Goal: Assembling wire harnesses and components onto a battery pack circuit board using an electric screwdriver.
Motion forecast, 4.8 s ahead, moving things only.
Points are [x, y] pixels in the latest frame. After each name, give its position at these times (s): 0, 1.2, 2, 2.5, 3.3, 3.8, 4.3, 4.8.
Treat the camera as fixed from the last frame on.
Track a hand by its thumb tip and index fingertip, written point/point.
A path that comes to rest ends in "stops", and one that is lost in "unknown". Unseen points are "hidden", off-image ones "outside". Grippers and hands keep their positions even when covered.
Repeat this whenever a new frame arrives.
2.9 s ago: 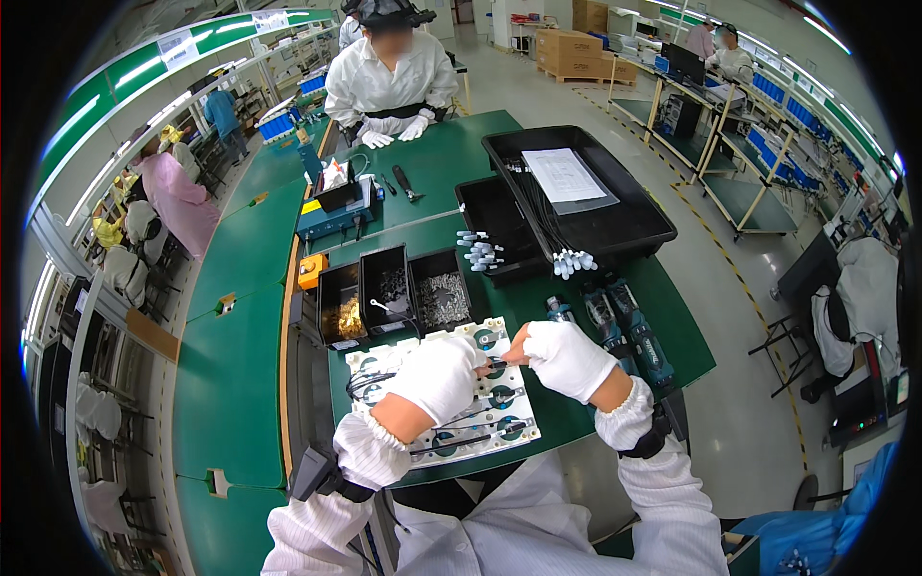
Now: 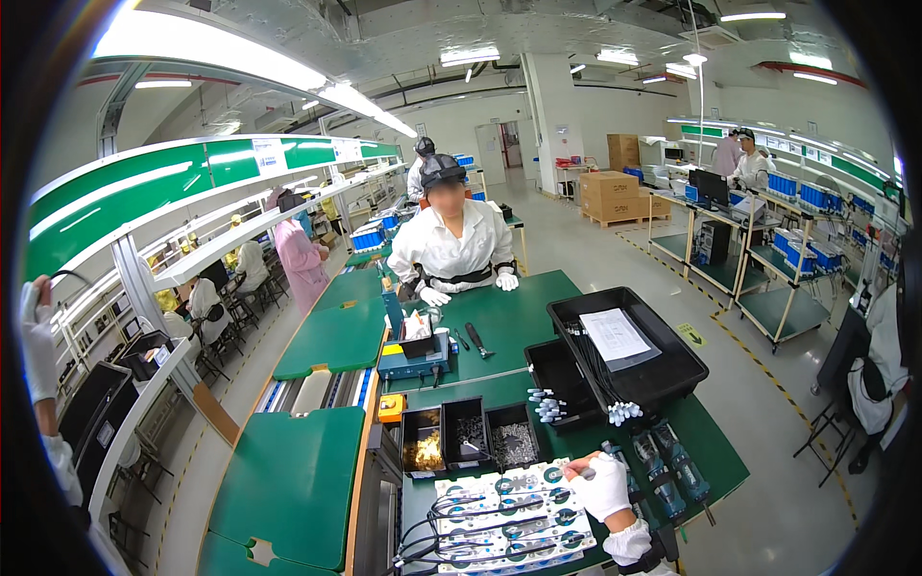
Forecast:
black wire harness: [65, 275] [523, 512] [530, 461] [543, 462] [542, 463] [540, 466] [447, 492] [451, 491]
left hand: [71, 280]/[71, 282] [518, 521]/[527, 507] [543, 463]/[535, 462] [538, 471]/[544, 473] [521, 472]/[530, 464] [520, 473]/[531, 465] [545, 477]/[541, 473] [556, 473]/[549, 472]
right hand: [572, 473]/[578, 470] [573, 470]/[569, 467] [575, 458]/[572, 453] [565, 457]/[562, 451] [568, 470]/[570, 459] [571, 473]/[563, 460] [572, 474]/[569, 472] [571, 472]/[581, 470]

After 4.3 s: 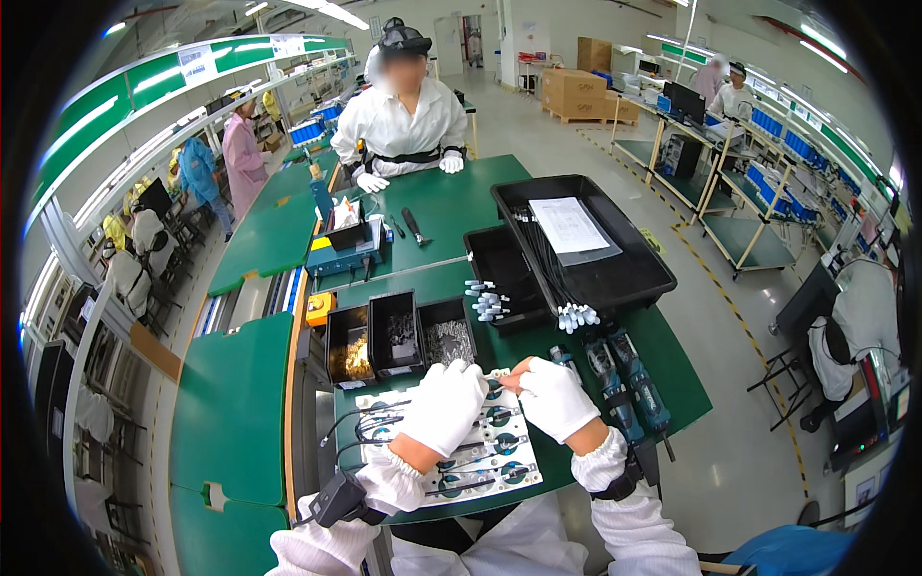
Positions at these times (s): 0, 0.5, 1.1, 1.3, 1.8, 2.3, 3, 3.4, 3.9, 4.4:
teal electric screwdriver: [569, 372] [569, 372] [564, 404] [570, 422] [614, 339] [526, 299] [533, 313] [541, 322] [561, 313] [564, 409]
left hand: [480, 391]/[474, 386] [493, 386]/[485, 385] [505, 392]/[497, 389] [503, 392]/[495, 389] [505, 388]/[498, 385] [504, 390]/[500, 387] [513, 417]/[509, 406] [511, 413]/[511, 407] [489, 416]/[485, 404] [378, 433]/[363, 400]
right hand: [511, 389]/[508, 386] [511, 386]/[522, 383] [587, 438]/[607, 420] [591, 443]/[606, 433] [599, 375]/[590, 345] [538, 334]/[528, 332] [531, 357]/[530, 344] [525, 368]/[526, 358] [525, 352]/[529, 334] [568, 432]/[587, 420]

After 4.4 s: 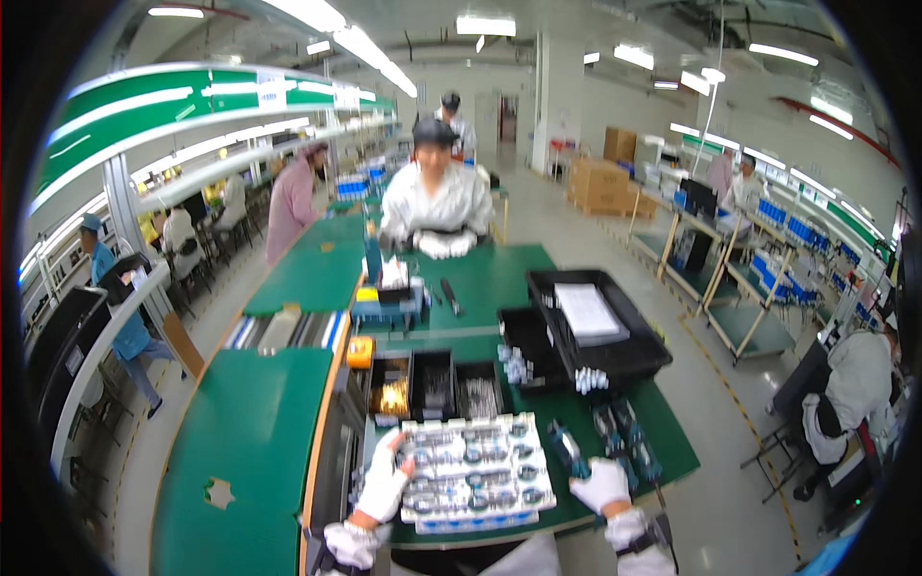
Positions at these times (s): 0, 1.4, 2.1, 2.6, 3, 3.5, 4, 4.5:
battery pack with blue cells and white circuit boards: [474, 472] [478, 477] [472, 449] [471, 451] [471, 447] [470, 445] [477, 483] [481, 498]
left hand: [413, 461]/[401, 433] [406, 412]/[429, 425] [415, 404]/[424, 411] [410, 407]/[426, 413] [410, 403]/[427, 411] [404, 417]/[426, 433] [422, 511]/[427, 512] [415, 494]/[420, 511]
right hand: [573, 482]/[589, 473] [526, 449]/[548, 462] [517, 422]/[537, 440] [517, 426]/[539, 441] [516, 420]/[537, 438] [534, 432]/[541, 445] [546, 509]/[553, 497] [544, 459]/[547, 480]

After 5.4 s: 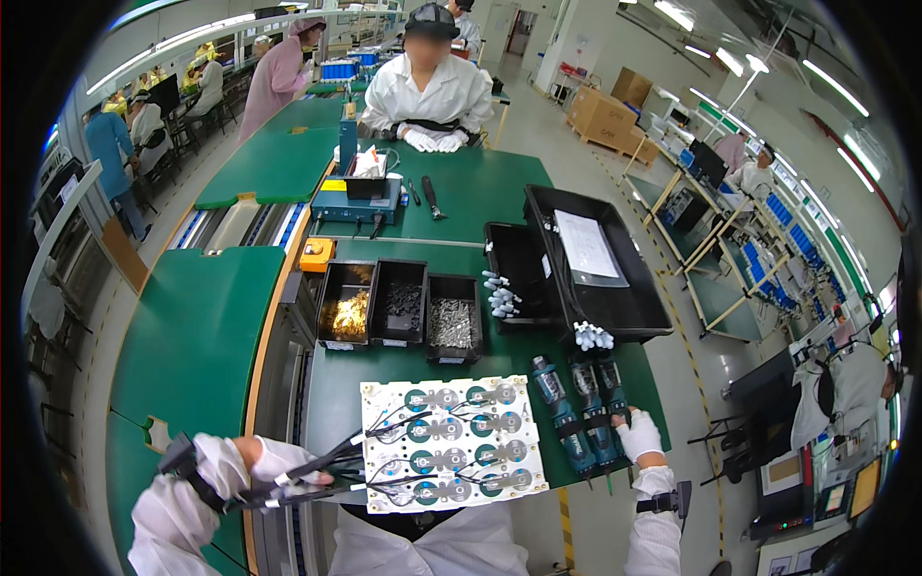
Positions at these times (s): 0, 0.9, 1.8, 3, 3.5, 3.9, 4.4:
teal electric screwdriver: [617, 403] [697, 376] [428, 290] [432, 436] [465, 487] [430, 528] [692, 403]
black wire harness: [360, 485] [365, 475] hidden [279, 506] [281, 485] [284, 491] [277, 482]
black wire harness: [357, 438] [361, 427] [344, 403] stops
left hand: [330, 481]/[318, 493] [334, 443]/[333, 437] [367, 418]/[362, 395] [368, 487]/[368, 483] [365, 474]/[372, 460] [371, 478]/[370, 461] [378, 479]/[392, 462]
right hand: [617, 417]/[634, 409] [727, 424]/[653, 333] [430, 369]/[361, 329] [424, 493]/[359, 427] [483, 526]/[393, 456] [398, 538]/[362, 490] [656, 439]/[693, 400]

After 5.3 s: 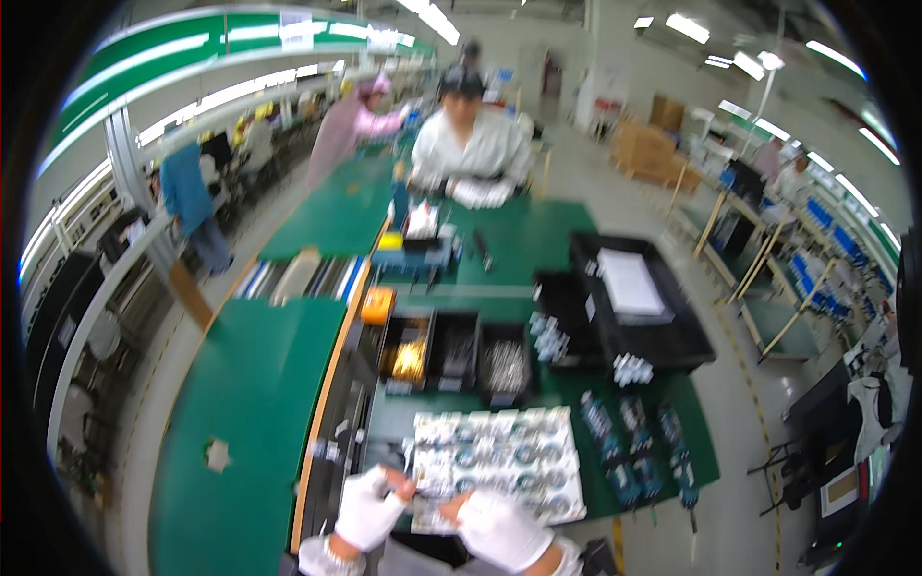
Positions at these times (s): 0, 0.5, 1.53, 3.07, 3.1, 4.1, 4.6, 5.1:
black wire harness: [425, 497] [424, 489] [396, 503] [396, 503] [396, 503] [397, 496] [400, 504] [404, 505]
black wire harness: [398, 440] [398, 440] [415, 434] [420, 441] [420, 442] [420, 424] [408, 442] [408, 442]
left hand: [412, 487]/[403, 490] [418, 467]/[405, 474] [408, 444]/[416, 427] [421, 448]/[425, 433] [420, 447]/[425, 432] [423, 400]/[412, 401] [400, 372]/[397, 367] [402, 366]/[401, 363]
right hand: [448, 527]/[444, 510] [415, 535]/[416, 530] [451, 459]/[461, 445] [443, 457]/[438, 446] [442, 456]/[438, 446] [406, 480]/[389, 462] [421, 522]/[425, 515] [410, 522]/[412, 511]

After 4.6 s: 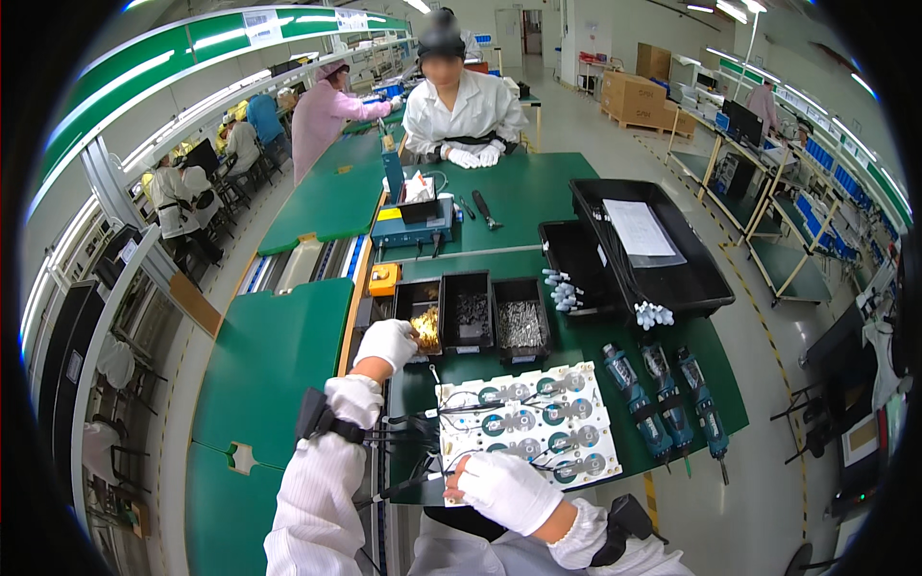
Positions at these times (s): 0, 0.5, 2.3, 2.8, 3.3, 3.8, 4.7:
black wire harness: [432, 477] [436, 478] [473, 462] [461, 456] [456, 458] [449, 468] [450, 469]
small gold component: hidden hidden [472, 446] [458, 435] [451, 442] [460, 454] [473, 473]
left hand: [416, 339]/[413, 334] [418, 332]/[417, 330] [458, 448]/[464, 445] [452, 431]/[448, 431] [446, 440]/[446, 440] [430, 466]/[434, 458] [440, 482]/[444, 476]
right hand: [455, 494]/[459, 486] [445, 495]/[445, 483] [486, 449]/[485, 441] [472, 439]/[473, 426] [477, 461]/[461, 438] [489, 466]/[485, 458] [480, 477]/[479, 467]

